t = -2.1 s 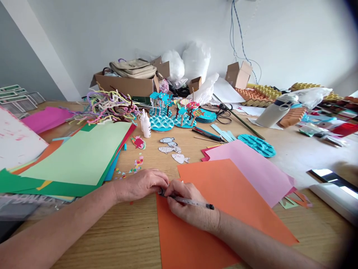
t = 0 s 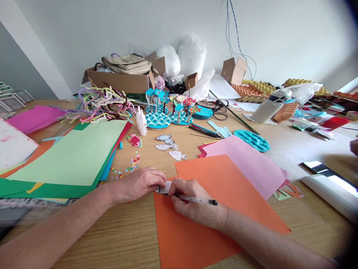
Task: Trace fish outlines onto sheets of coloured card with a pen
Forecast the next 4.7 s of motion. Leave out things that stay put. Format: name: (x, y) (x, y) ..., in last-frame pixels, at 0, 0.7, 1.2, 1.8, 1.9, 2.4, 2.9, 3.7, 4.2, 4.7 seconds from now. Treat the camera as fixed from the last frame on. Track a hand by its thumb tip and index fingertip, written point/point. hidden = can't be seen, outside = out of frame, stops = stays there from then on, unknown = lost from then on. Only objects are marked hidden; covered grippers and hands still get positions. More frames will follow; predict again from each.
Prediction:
clear pen with black ends: (191, 199) (183, 199) (186, 199) (193, 200) (194, 201) (195, 199) (194, 198) (194, 196) (195, 196) (197, 195)
right hand: (178, 198)/(172, 199) (170, 196)/(163, 196) (172, 197)/(166, 198) (177, 198)/(172, 200) (178, 199)/(173, 201) (180, 197)/(175, 198) (180, 198)/(175, 198) (181, 197)/(176, 198) (182, 197)/(177, 197) (185, 196)/(180, 196)

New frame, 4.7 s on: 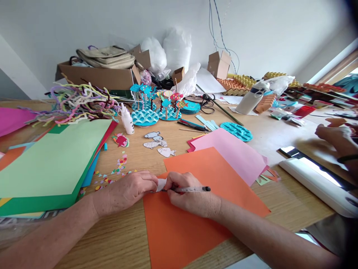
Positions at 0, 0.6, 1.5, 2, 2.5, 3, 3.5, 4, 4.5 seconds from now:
clear pen with black ends: (186, 190) (187, 190) (189, 186) (191, 182) (188, 188) (189, 182) (190, 181) (190, 185) (191, 181)
right hand: (174, 193)/(168, 193) (174, 194)/(168, 193) (177, 190)/(171, 189) (177, 189)/(173, 187) (174, 192)/(169, 191) (177, 187)/(173, 186) (178, 185)/(175, 184) (177, 189)/(173, 189) (178, 185)/(174, 185)

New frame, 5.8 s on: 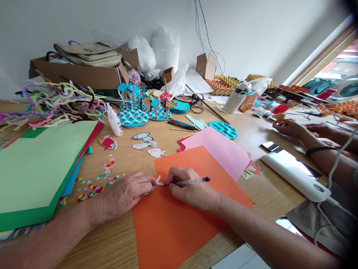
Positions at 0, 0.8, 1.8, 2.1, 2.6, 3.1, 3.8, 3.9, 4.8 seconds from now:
left hand: (144, 189)/(152, 198) (141, 189)/(165, 186) (138, 190)/(166, 186) (141, 190)/(164, 186) (137, 190)/(161, 186) stops

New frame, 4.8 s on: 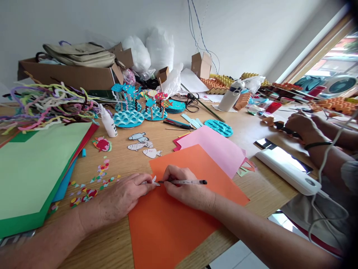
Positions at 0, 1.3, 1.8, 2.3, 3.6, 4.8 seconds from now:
clear pen with black ends: (183, 182) (185, 189) (179, 180) (178, 182) (177, 176) (176, 176)
right hand: (170, 184)/(168, 185) (173, 190)/(171, 191) (167, 183)/(165, 183) (165, 185)/(162, 184) (165, 177)/(164, 177) (165, 177)/(163, 177)

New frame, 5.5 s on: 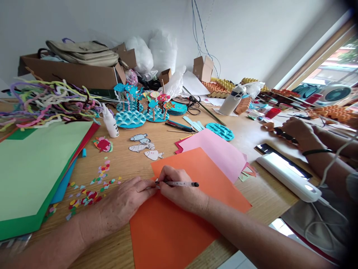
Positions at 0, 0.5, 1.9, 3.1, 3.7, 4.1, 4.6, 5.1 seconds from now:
clear pen with black ends: (177, 184) (178, 181) (177, 182) (170, 181) (176, 181) (172, 181) (166, 180) (168, 179)
left hand: (145, 193)/(164, 189) (144, 194)/(162, 190) (138, 196)/(159, 192) (135, 198)/(155, 195) (124, 203)/(153, 193) (126, 204)/(152, 194) (126, 204)/(153, 196) (121, 210)/(152, 194)
right hand: (164, 184)/(162, 185) (164, 183)/(163, 184) (164, 183)/(162, 184) (156, 186)/(155, 186) (161, 185)/(161, 185) (159, 185)/(158, 186) (152, 186)/(151, 185) (154, 186)/(153, 185)

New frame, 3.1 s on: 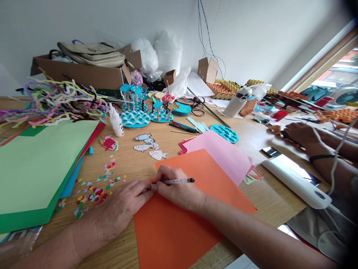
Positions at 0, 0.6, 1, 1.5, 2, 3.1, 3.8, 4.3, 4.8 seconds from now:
clear pen with black ends: (175, 182) (180, 181) (177, 181) (170, 180) (173, 180) (168, 180) (170, 179) (169, 180) (166, 180)
left hand: (140, 197)/(159, 194) (129, 201)/(157, 192) (131, 202)/(156, 193) (131, 202)/(157, 195) (126, 207)/(156, 193) stops

